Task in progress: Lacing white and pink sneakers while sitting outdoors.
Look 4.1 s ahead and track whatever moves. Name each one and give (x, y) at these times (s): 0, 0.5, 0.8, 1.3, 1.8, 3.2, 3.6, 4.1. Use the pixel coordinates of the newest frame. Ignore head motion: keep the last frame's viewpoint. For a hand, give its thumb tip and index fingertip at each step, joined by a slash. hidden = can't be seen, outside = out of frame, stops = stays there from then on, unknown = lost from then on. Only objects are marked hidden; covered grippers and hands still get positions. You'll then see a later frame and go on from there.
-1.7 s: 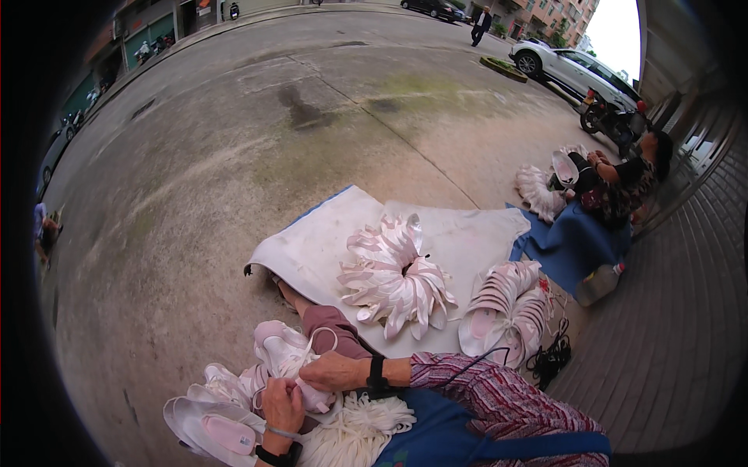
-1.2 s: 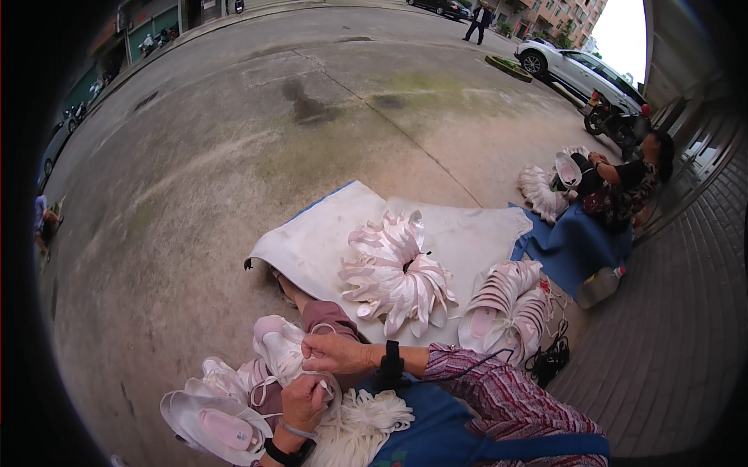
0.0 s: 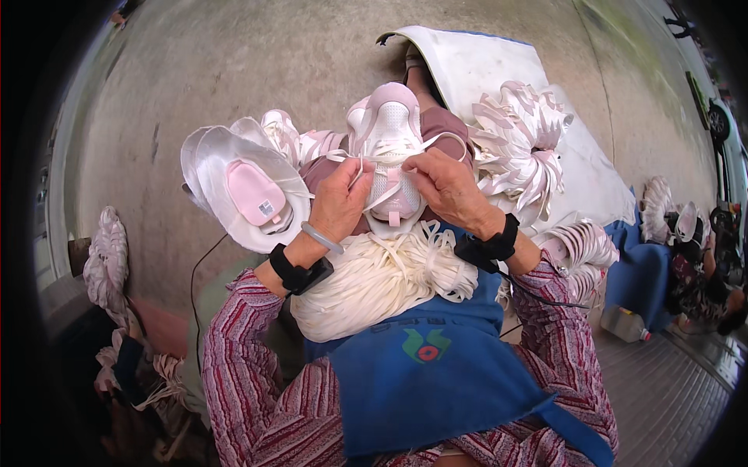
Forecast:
left hand: (370, 179)/(369, 173) (385, 202)/(389, 204) (390, 203)/(391, 203) (377, 186)/(383, 173) (375, 195)/(383, 176) (385, 177)/(382, 172) stops
right hand: (415, 180)/(408, 166) (421, 205)/(428, 197) (437, 203)/(435, 197) (410, 187)/(419, 178) (425, 192)/(428, 187) (412, 176)/(412, 171) stops

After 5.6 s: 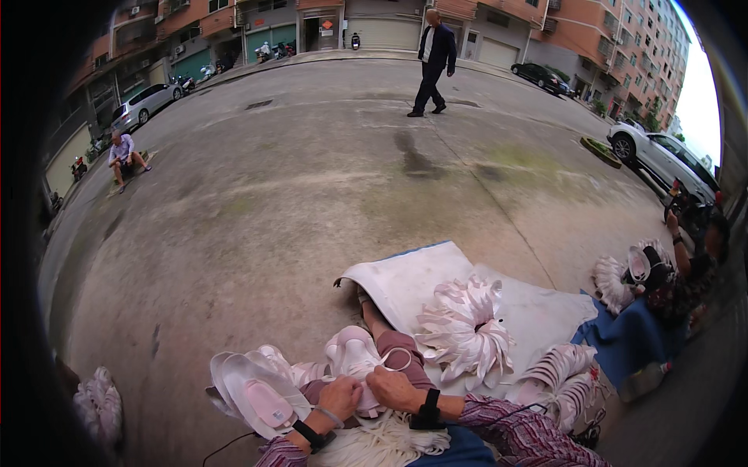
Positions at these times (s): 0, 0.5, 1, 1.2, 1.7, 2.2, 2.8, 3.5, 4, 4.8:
left hand: (361, 390)/(358, 389) (361, 389)/(358, 386) (361, 389)/(358, 384) (360, 389)/(358, 384) (361, 390)/(358, 385) (362, 387)/(359, 385) (356, 393)/(349, 397) (318, 369)/(320, 385) (144, 369)/(145, 382) (368, 398)/(365, 390)
right hand: (371, 387)/(375, 385) (375, 388)/(375, 385) (372, 383)/(372, 380) (372, 383)/(372, 380) (373, 382)/(371, 380) (372, 382)/(371, 379) (373, 382)/(371, 379) (350, 429)/(353, 421) (500, 305)/(489, 325) (392, 393)/(399, 383)

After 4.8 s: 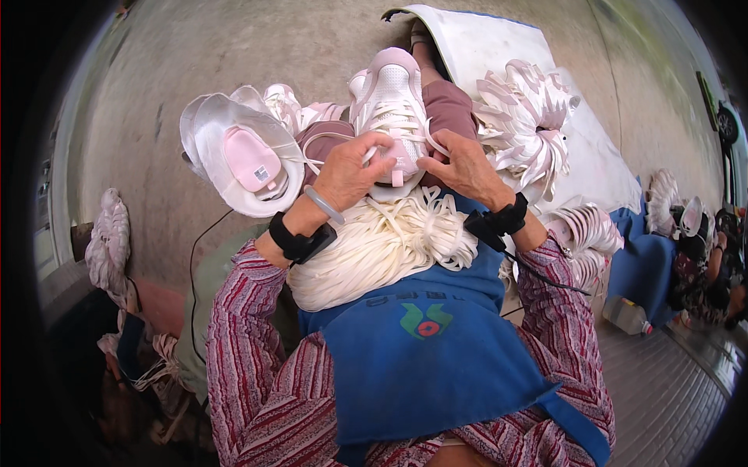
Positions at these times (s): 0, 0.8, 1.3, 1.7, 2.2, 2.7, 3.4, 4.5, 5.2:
left hand: (391, 161)/(389, 149) (370, 142)/(366, 139) (374, 145)/(371, 134) (375, 151)/(378, 136) (370, 145)/(375, 136) (381, 145)/(381, 135) (390, 139)/(388, 133) (393, 159)/(394, 151) (222, 125)/(223, 108)
right hand: (425, 162)/(437, 152) (439, 143)/(443, 138) (433, 149)/(432, 141) (425, 158)/(430, 146) (423, 155)/(430, 145) (425, 157)/(433, 146) (430, 151)/(434, 144) (444, 152)/(441, 145) (460, 154)/(460, 152)

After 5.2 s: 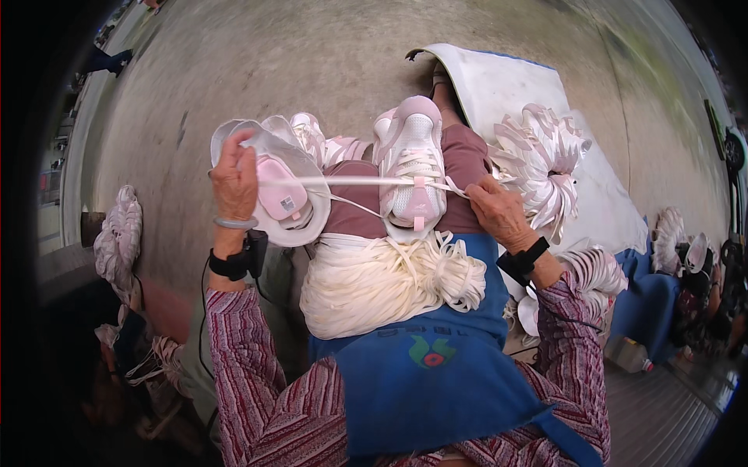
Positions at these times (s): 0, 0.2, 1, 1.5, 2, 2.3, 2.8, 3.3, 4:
white and pink sneaker upper: (416, 167) (414, 164) (418, 165) (415, 164) (423, 154) (424, 150) (431, 154) (413, 164) (419, 165)
white flat shoelace: (415, 179) (413, 177) (420, 172) (416, 171) (428, 162) (429, 156) (434, 161) (412, 172) (420, 172)
left hand: (251, 150)/(254, 133) (216, 153)/(221, 141) (400, 180)/(396, 170) (387, 170)/(381, 165) (431, 195)/(425, 179) (433, 194)/(429, 177) (434, 202)/(428, 191) (387, 202)/(374, 197) (392, 188)/(392, 177)
right hand: (473, 197)/(474, 195) (466, 191)/(466, 182) (461, 193)/(469, 191) (438, 200)/(452, 199) (445, 193)/(457, 196) (439, 199)/(454, 196) (439, 208)/(459, 203) (428, 212)/(446, 206) (452, 185)/(454, 180)

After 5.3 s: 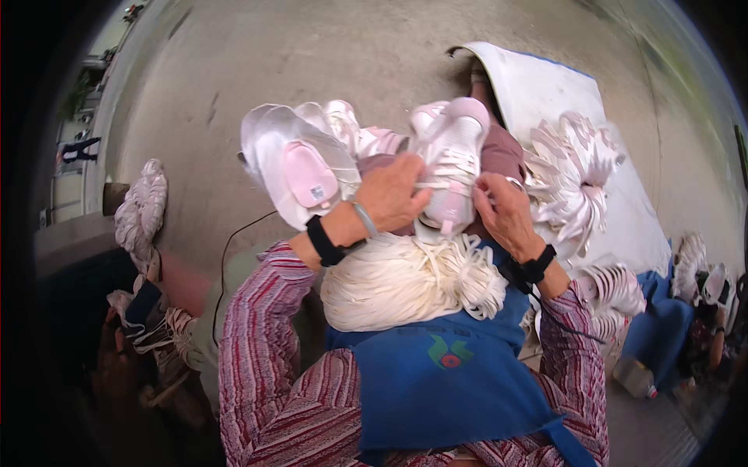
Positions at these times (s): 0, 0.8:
left hand: (421, 192)/(417, 180) (451, 192)/(437, 178)

